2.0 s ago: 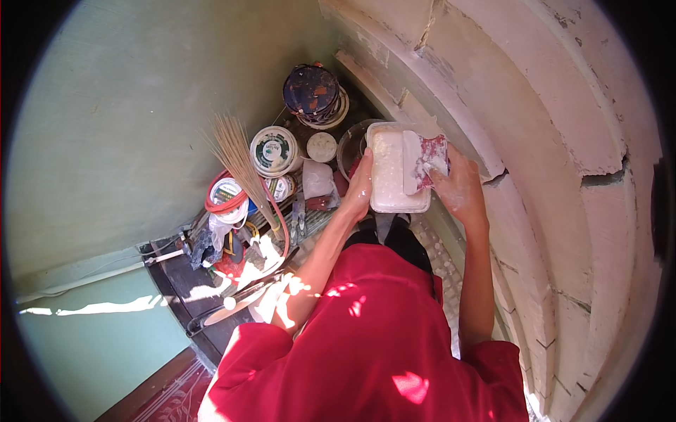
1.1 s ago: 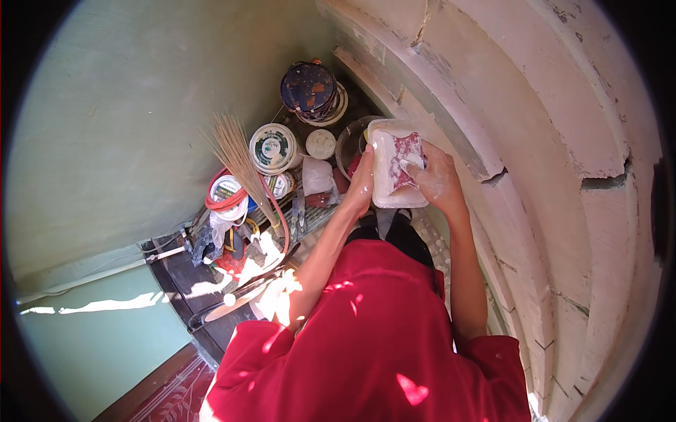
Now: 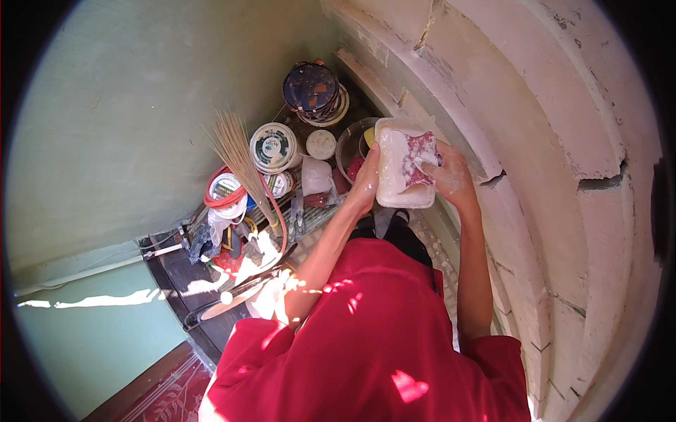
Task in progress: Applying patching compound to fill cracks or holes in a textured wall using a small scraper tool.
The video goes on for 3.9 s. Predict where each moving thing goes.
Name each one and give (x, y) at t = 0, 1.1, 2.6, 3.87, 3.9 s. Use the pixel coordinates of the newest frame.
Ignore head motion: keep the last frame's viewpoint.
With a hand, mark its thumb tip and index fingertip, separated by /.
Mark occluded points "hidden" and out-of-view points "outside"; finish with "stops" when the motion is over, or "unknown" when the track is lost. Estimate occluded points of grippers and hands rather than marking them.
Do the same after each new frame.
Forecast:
clear plastic tub of patching compound: (404, 165) (397, 161) (402, 149) (408, 141) (407, 141)
red scraper: (415, 159) (413, 156) (426, 144) (438, 130) (442, 131)
left hand: (375, 145)/(390, 146) (366, 144)/(384, 145) (369, 130)/(388, 133) (374, 123)/(395, 127) (373, 123)/(395, 127)
right hand: (424, 165)/(425, 150) (422, 159)/(422, 147) (435, 158)/(436, 139) (452, 147)/(448, 133) (451, 149)/(448, 135)

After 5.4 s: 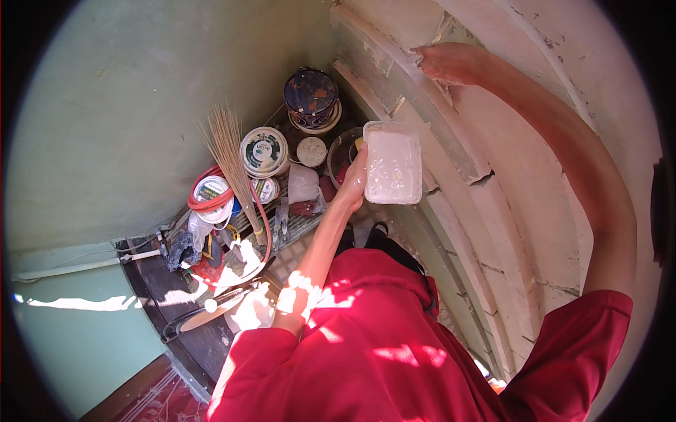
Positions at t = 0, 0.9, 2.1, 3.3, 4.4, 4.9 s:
clear plastic tub of patching compound: (393, 162) (391, 168) (392, 171) (383, 173) (391, 171) (394, 174)
red scraper: (419, 58) (429, 54) (455, 23) (473, 107) (463, 88) (431, 55)
left hand: (364, 145)/(380, 150) (361, 149)/(378, 152) (362, 151)/(379, 155) (353, 155)/(368, 161) (363, 151)/(377, 158) (365, 154)/(380, 161)
right hand: (440, 72)/(443, 72) (443, 73)/(447, 72) (470, 65)/(464, 63) (475, 128)/(478, 121) (476, 105)/(479, 88) (444, 64)/(438, 61)

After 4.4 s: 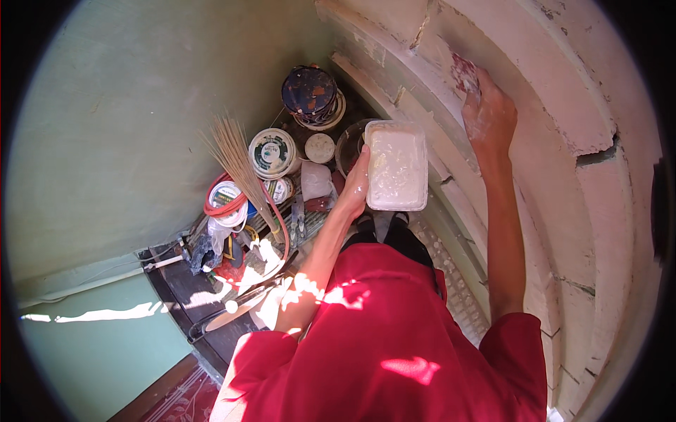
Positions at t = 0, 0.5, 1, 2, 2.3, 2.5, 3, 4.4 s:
red scraper: (461, 72) (423, 39) (422, 41) hidden hidden hidden hidden hidden
right hand: (478, 90)/(478, 70) (439, 47)/(432, 44) (437, 50)/(431, 47) (431, 50)/(422, 47) (434, 46)/(428, 45) (438, 35)/(433, 33) (440, 37)/(435, 32) (437, 37)/(429, 34)

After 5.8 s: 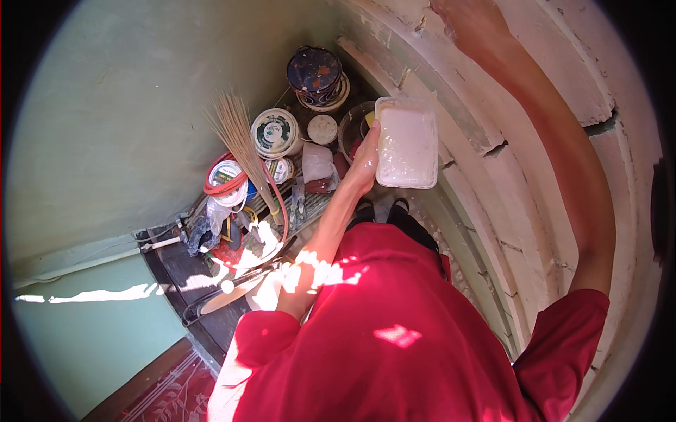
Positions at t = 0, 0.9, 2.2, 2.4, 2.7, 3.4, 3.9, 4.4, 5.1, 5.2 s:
clear plastic tub of patching compound: (407, 142) (411, 143) (394, 145) (391, 145) (392, 141) (401, 137) (398, 142) (395, 148) (402, 150) (401, 149)
red scraper: hidden hidden (438, 32) (442, 38) (427, 43) (449, 32) (426, 18) (429, 18) (434, 17) (429, 13)
right hand: (448, 17)/(448, 12) (426, 34)/(416, 24) (414, 57)/(404, 42) (423, 61)/(414, 48) (425, 69)/(403, 48) (460, 39)/(462, 24) (441, 25)/(436, 24) (439, 22)/(437, 19) (434, 19)/(430, 18) (444, 20)/(440, 20)

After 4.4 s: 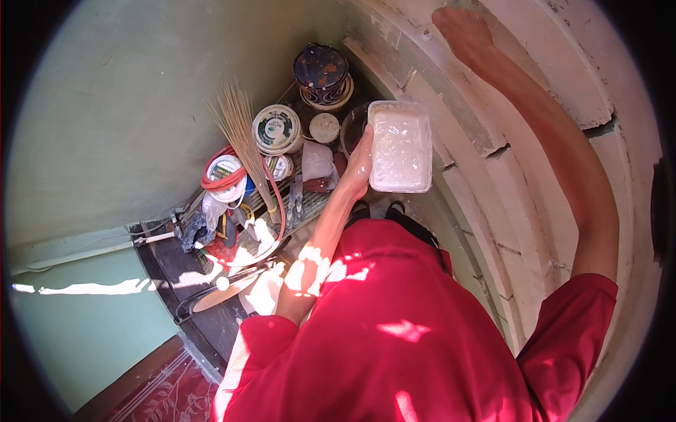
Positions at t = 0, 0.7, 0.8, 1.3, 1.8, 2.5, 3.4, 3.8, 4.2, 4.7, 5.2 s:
clear plastic tub of patching compound: (400, 147) (408, 148) (407, 147) (404, 142) (400, 140) (421, 157) (427, 166) (426, 168) (425, 173) (422, 177) (415, 171)
red scraper: (441, 21) (447, 21) (441, 17) (441, 55) (437, 106) (436, 150) (438, 166) (460, 171) (436, 174) (452, 175) (423, 172)
right hand: (451, 26)/(449, 23) (446, 23)/(442, 22) (455, 25)/(452, 24) (449, 27)/(448, 26) (452, 98)/(453, 86) (442, 155)/(446, 144) (448, 170)/(455, 165) (466, 174)/(469, 165) (444, 173)/(448, 166) (460, 171)/(464, 161) (433, 173)/(437, 168)

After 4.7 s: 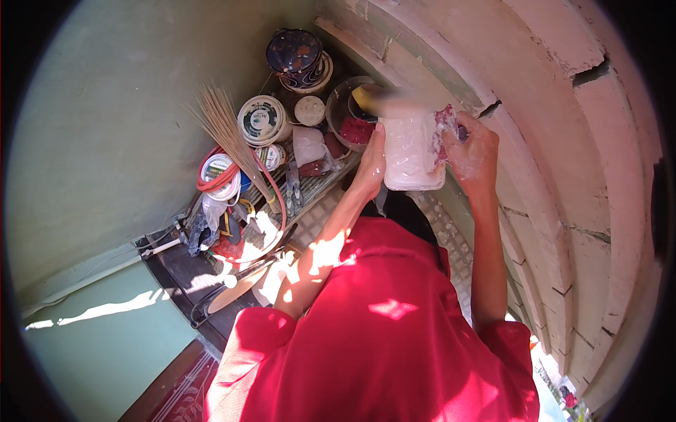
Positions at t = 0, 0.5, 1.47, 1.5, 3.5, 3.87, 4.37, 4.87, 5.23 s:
clear plastic tub of patching compound: (412, 145) (404, 140) (401, 133) (401, 134) (491, 303) (492, 350) (483, 391) (493, 397) (502, 391)
red scraper: (440, 137) (409, 139) (414, 133) (419, 133) (503, 335) (492, 370) (480, 404) (491, 407) (502, 403)
left hand: (377, 126)/(395, 127) (372, 124)/(390, 125) (365, 115)/(383, 117) (365, 115)/(383, 118) (508, 291)/(499, 285) (511, 343)/(499, 341) (499, 388)/(489, 384) (506, 394)/(498, 392) (514, 388)/(506, 385)
right hand: (449, 132)/(451, 122) (420, 138)/(424, 132) (422, 134)/(427, 126) (427, 134)/(431, 126) (507, 338)/(507, 336) (492, 376)/(487, 374) (476, 409)/(475, 409) (486, 411)/(487, 411) (498, 409)/(498, 407)

